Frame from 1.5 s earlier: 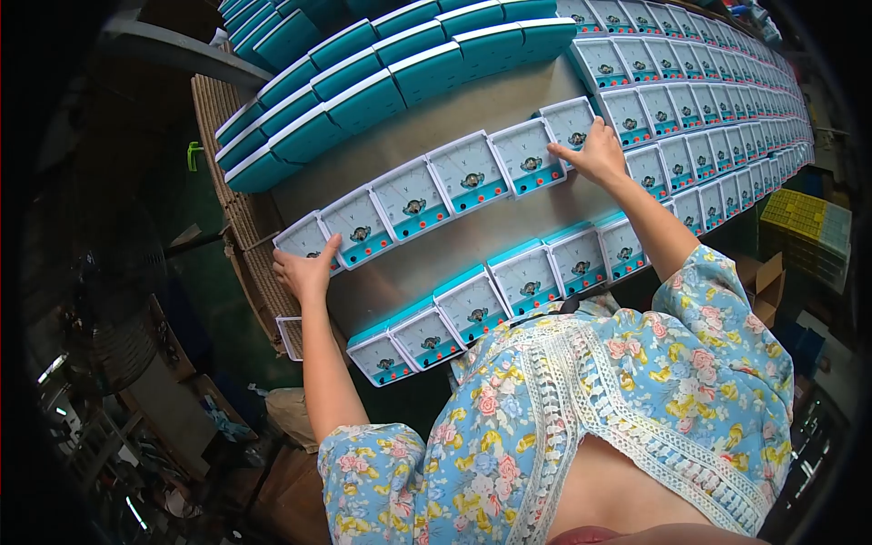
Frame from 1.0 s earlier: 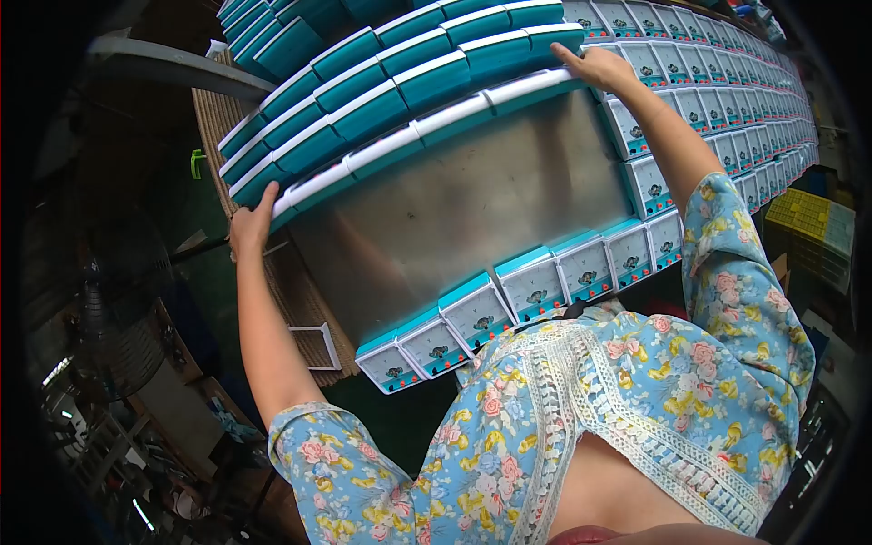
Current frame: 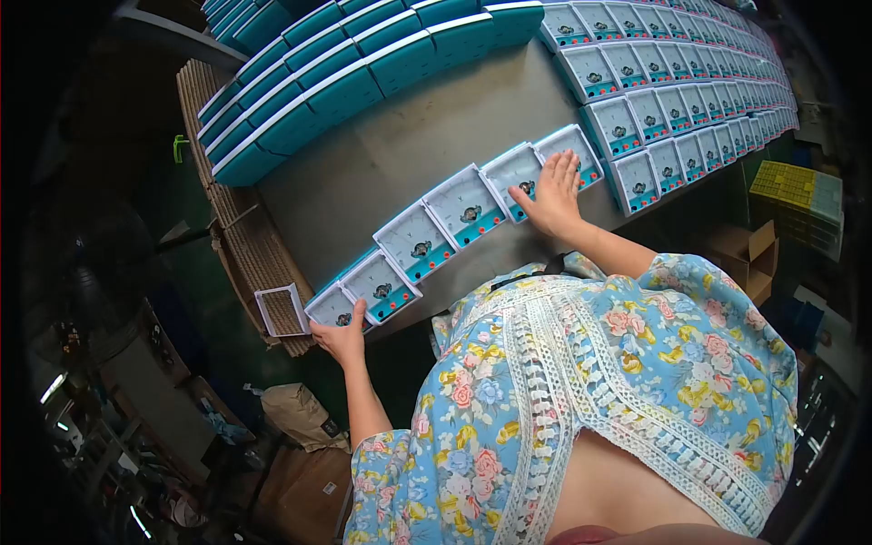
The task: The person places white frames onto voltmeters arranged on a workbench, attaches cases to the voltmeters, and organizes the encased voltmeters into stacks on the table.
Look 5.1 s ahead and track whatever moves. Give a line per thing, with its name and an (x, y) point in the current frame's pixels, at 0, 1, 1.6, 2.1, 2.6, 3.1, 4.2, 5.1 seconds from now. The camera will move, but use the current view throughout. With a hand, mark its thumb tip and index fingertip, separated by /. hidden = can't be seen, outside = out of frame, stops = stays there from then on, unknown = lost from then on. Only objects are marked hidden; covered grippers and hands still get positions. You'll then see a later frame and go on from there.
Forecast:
row of teal and white voltmeters: (443, 229) (439, 220) (443, 190) (443, 188) (439, 202) (422, 182) (408, 113) (408, 113)
row of teal and white voltmeters: (695, 154) (695, 154) (695, 154) (695, 154) (695, 154) (695, 154) (700, 189) (635, 215)
left hand: (362, 303)/(310, 318) (350, 297)/(308, 319) (358, 276)/(300, 302) (390, 288)/(342, 246) (361, 305)/(312, 263) (325, 244)/(276, 266) (622, 234)/(596, 218) (573, 242)/(515, 246)
right hand: (511, 192)/(558, 154) (534, 138)/(573, 87) (534, 130)/(562, 92) (531, 135)/(544, 105) (535, 151)/(568, 105) (533, 128)/(568, 103) (727, 170)/(738, 164) (693, 196)/(713, 180)

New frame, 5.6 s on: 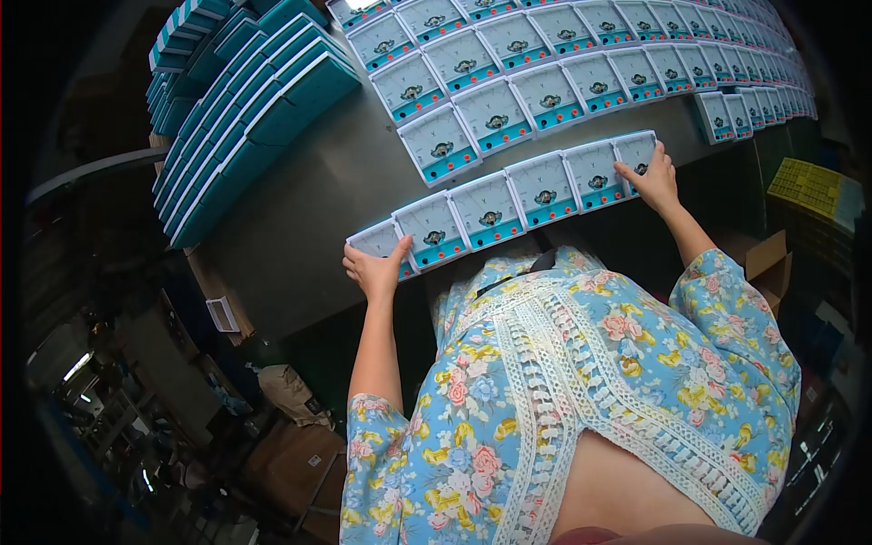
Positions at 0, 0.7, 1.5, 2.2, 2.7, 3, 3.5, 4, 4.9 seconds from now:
row of teal and white voltmeters: (514, 200) (278, 228) (298, 153) (263, 164) stops
row of teal and white voltmeters: (572, 89) (572, 89) (572, 89) (573, 99) (431, 172) (434, 169) (336, 229) (293, 221) (252, 201)
left hand: (409, 241)/(347, 244) (225, 259)/(201, 262) (189, 247)/(179, 260) (471, 167)/(406, 159) (338, 224)/(289, 230) (341, 222)/(292, 232) (267, 257)/(235, 259) (240, 262)/(217, 274) (256, 211)/(223, 199)
right hand: (618, 168)/(661, 142) (355, 190)/(404, 152) (364, 55)/(390, 30) (616, 75)/(652, 57) (527, 137)/(560, 102) (549, 129)/(604, 100) (440, 221)/(482, 168) (365, 175)/(402, 125) (392, 150)/(408, 111)

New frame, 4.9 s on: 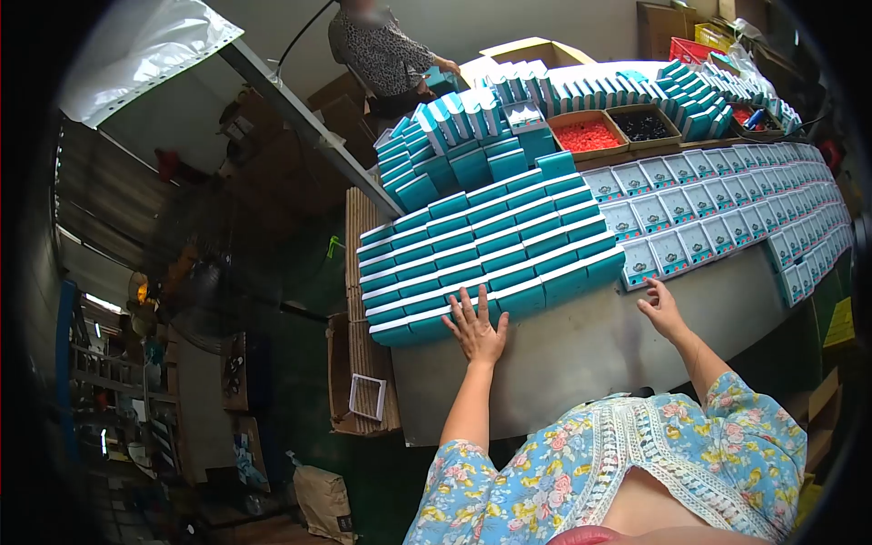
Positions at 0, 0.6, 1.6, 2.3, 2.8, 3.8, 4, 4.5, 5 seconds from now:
row of teal and white voltmeters: (490, 305) (508, 295) stops
row of teal and white voltmeters: (708, 238) (708, 238) (706, 238) (710, 259) (660, 328) (574, 354) (530, 356) (518, 314) (508, 319)
left hand: (506, 315)/(483, 288) (631, 321)/(612, 284) (683, 280)/(662, 247) (701, 318)/(681, 281) (614, 370)/(594, 341) (496, 369)/(446, 363) (454, 369)/(410, 364) (388, 323)/(364, 334) (600, 237)/(576, 212)
right hand: (639, 304)/(649, 278) (671, 351)/(671, 340) (739, 215)/(747, 203) (739, 241)/(753, 217) (719, 318)/(731, 291) (668, 336)/(695, 302) (627, 348)/(655, 309) (604, 256)/(612, 271) (660, 256)/(655, 242)

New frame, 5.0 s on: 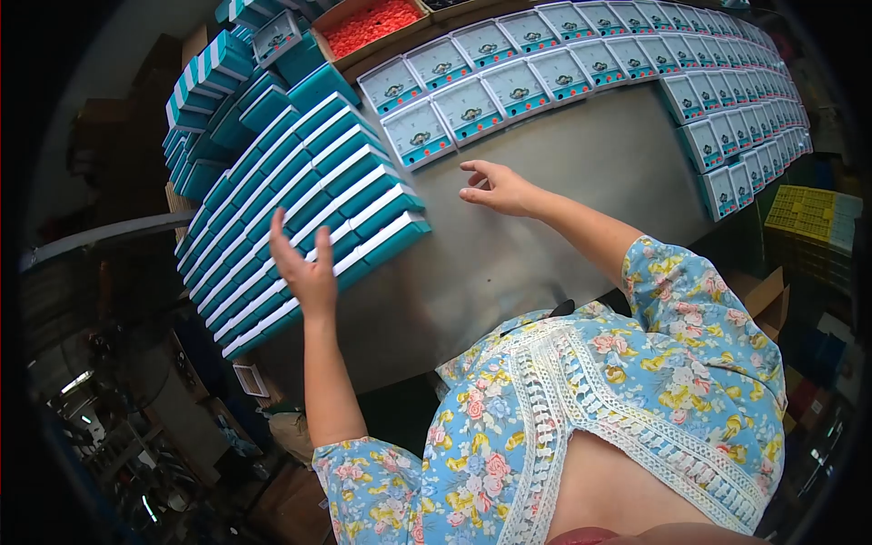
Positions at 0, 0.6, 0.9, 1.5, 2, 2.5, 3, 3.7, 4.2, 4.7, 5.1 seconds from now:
row of teal and white voltmeters: (541, 82) (542, 82) (555, 111) (508, 258) (492, 262) (390, 324) (321, 328) (330, 312) stops
row of teal and white voltmeters: (507, 41) (507, 41) (507, 41) (507, 41) (507, 41) (507, 41) (507, 41) (507, 41) (510, 38) (571, 118) (562, 231)
left hand: (325, 229)/(280, 211) (493, 145)/(443, 105) (530, 193)/(472, 157) (444, 332)/(411, 301) (395, 313)/(342, 323) (327, 362)/(292, 366) (250, 357)/(245, 365) (446, 134)/(421, 92) (470, 89)/(428, 55) (581, 229)/(541, 182) (521, 325)/(500, 289)
right hand: (462, 196)/(466, 164) (583, 59)/(620, 41) (590, 82)/(615, 46) (577, 243)/(604, 187) (594, 220)/(638, 180) (493, 290)/(527, 235) (408, 244)/(446, 249) (582, 61)/(588, 63) (558, 20)/(589, 2) (593, 77)/(602, 35) (619, 196)/(635, 150)

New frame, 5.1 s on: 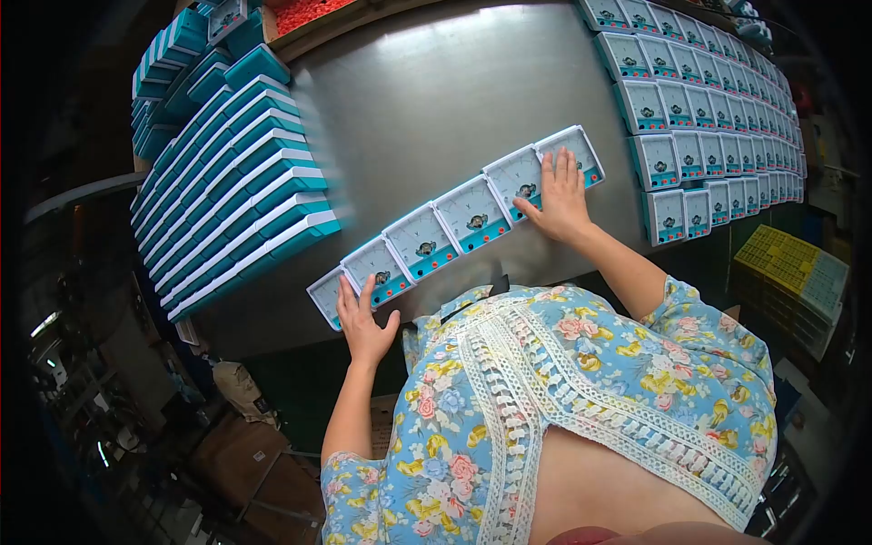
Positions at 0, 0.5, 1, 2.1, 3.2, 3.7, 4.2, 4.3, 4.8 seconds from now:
row of teal and white voltmeters: (447, 229) (446, 229) (298, 307) (244, 300) hidden hidden hidden hidden hidden
left hand: (393, 316)/(373, 278) (360, 290)/(311, 299) (251, 333)/(224, 334) (184, 316)/(191, 318) (745, 432)/(773, 338) unknown
right hand: (522, 201)/(553, 154) (540, 178)/(586, 130) (379, 282)/(416, 233) (295, 250)/(345, 250) unknown

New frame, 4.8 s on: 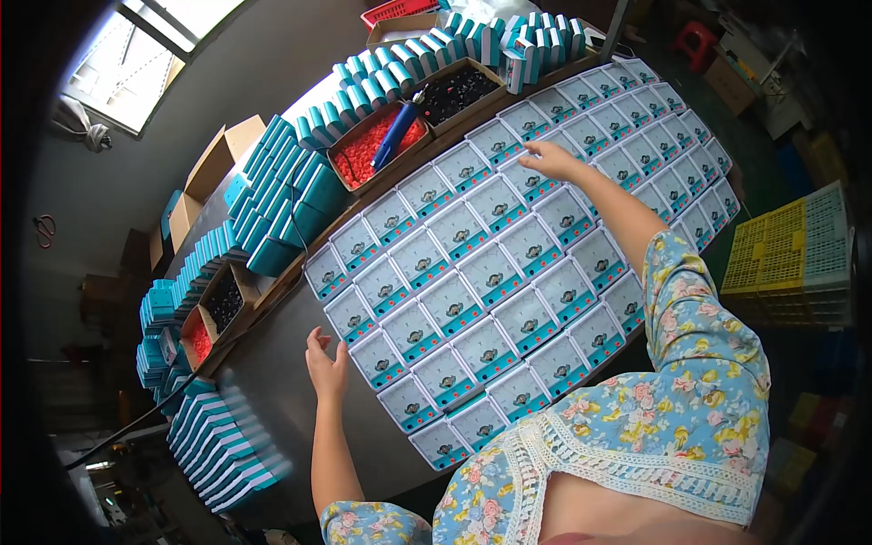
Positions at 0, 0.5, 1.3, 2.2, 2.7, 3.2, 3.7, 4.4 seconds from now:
row of teal and white voltmeters: (409, 204) (404, 206) (378, 227) (353, 211) stops
row of teal and white voltmeters: (439, 245) (439, 245) (439, 245) (439, 249) (408, 262) (410, 264) (368, 230) (374, 233)
row of teal and white voltmeters: (471, 289) (471, 289) (471, 289) (471, 289) (471, 289) (471, 289) (471, 289) (449, 295)
left hand: (346, 343)/(317, 330) (336, 260)/(297, 276) (320, 282)/(285, 296) (350, 309)/(322, 315) (339, 314)/(300, 326) (341, 313)/(302, 325) (273, 291)/(276, 307) (375, 346)/(332, 357)
right hand: (517, 161)/(524, 144) (458, 177)/(479, 139) (448, 183)/(481, 144) (490, 195)/(513, 159) (468, 210)/(503, 164) (478, 210)/(513, 170) (457, 143)/(479, 124) (516, 236)/(539, 194)

